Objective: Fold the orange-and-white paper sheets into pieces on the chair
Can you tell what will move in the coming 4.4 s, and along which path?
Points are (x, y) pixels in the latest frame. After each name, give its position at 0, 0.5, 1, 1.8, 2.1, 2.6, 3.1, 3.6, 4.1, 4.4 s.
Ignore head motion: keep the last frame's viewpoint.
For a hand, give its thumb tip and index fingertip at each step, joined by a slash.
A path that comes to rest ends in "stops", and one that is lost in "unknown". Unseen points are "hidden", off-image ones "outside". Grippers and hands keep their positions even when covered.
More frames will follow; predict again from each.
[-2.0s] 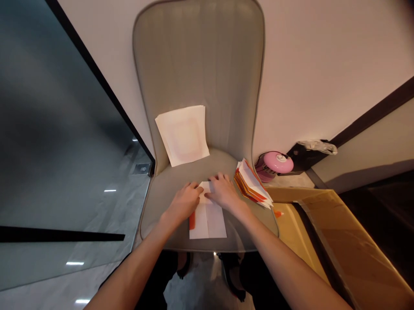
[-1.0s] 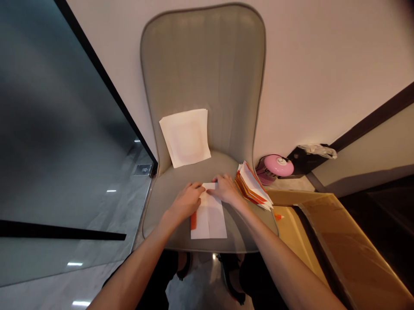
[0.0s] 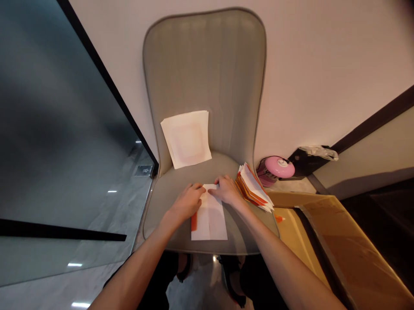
right hand: (211, 190)/(215, 185) (210, 190)/(216, 184) (209, 187)/(211, 188) (209, 191)/(208, 190) stops

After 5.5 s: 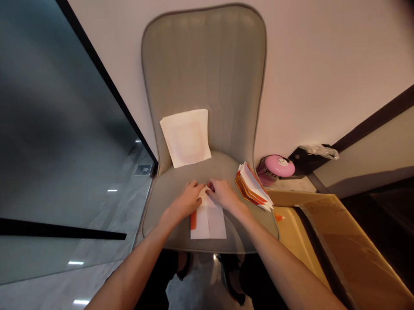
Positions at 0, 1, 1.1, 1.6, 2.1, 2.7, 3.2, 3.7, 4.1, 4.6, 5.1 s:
left hand: (199, 198)/(206, 189) (200, 198)/(206, 186) (200, 198)/(206, 187) (198, 196)/(204, 192) (197, 195)/(206, 188) (198, 195)/(207, 188) (200, 196)/(206, 190) (197, 200)/(208, 195) (197, 199)/(206, 195) (197, 199)/(206, 195) (200, 185)/(203, 183)
right hand: (208, 191)/(208, 189) (208, 191)/(207, 187) (208, 191)/(207, 187) (207, 191)/(205, 186) (208, 191)/(205, 185) (217, 193)/(216, 195) (217, 194)/(218, 195) (209, 192)/(210, 188) (208, 193)/(209, 188) (208, 193)/(209, 188) (202, 187)/(205, 191)

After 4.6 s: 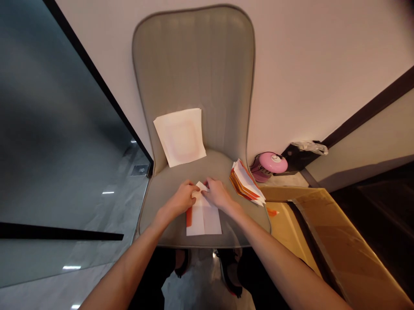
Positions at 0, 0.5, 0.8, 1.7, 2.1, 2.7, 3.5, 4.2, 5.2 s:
orange-and-white folded paper sheet: (203, 210) (200, 211) (198, 205) (200, 192) (195, 198) (199, 201) stops
left hand: (193, 198)/(201, 194) (195, 184)/(198, 181) (187, 177)/(187, 178) (194, 190)/(190, 192) (185, 181)/(184, 184) (190, 185)/(192, 186) (194, 187)/(198, 189) stops
right hand: (203, 192)/(204, 186) (197, 186)/(200, 190) (199, 184)/(201, 188) (204, 188)/(202, 179) (205, 189)/(197, 184) (205, 189)/(198, 187) (203, 188)/(197, 183) (202, 189)/(196, 182) (198, 186)/(196, 179)

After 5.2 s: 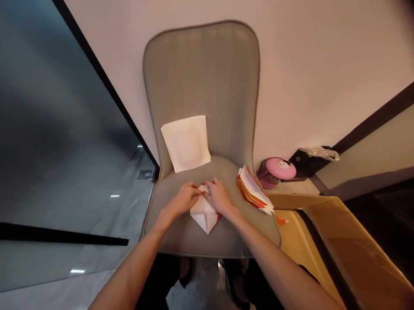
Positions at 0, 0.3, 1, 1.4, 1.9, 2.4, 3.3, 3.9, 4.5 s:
left hand: (198, 195)/(205, 197) (200, 193)/(204, 187) (192, 197)/(192, 200) (199, 197)/(198, 194) (205, 199)/(206, 195) (205, 200)/(206, 197) (206, 202)/(209, 191) (207, 203)/(209, 192) (207, 203)/(207, 194)
right hand: (204, 191)/(202, 184) (204, 191)/(203, 184) (204, 191)/(203, 184) (204, 191)/(203, 184) (211, 191)/(213, 181) (213, 188)/(214, 181) (210, 185)/(207, 186) (216, 191)/(214, 191) (214, 188)/(211, 187)

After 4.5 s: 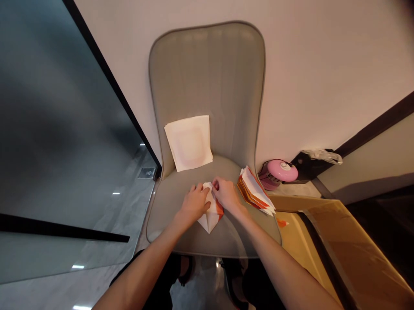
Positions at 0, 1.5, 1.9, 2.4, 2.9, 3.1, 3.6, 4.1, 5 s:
left hand: (208, 203)/(209, 193) (208, 202)/(207, 192) (208, 202)/(206, 191) (208, 202)/(206, 192) (207, 202)/(208, 197) (207, 204)/(209, 199) (204, 201)/(208, 199) (201, 195)/(208, 194) (201, 193)/(208, 189)

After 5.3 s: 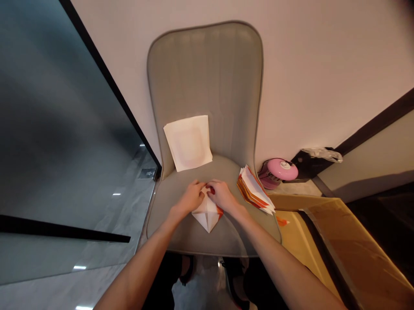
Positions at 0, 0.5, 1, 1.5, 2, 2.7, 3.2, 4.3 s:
orange-and-white folded paper sheet: (207, 208) (208, 209) (207, 208) (207, 208) (207, 210) (209, 208) (209, 207) (202, 186)
left hand: (200, 192)/(208, 188) (202, 192)/(209, 188) (202, 193)/(210, 188) (201, 194)/(210, 190) (202, 193)/(207, 186) (201, 193)/(207, 187) (201, 191)/(206, 185) (189, 197)/(193, 191)
right hand: (211, 192)/(205, 190) (209, 191)/(207, 188) (209, 191)/(207, 188) (210, 190)/(208, 189) (209, 193)/(207, 190) (217, 195)/(217, 199) (214, 190)/(216, 188) (218, 187)/(213, 186)

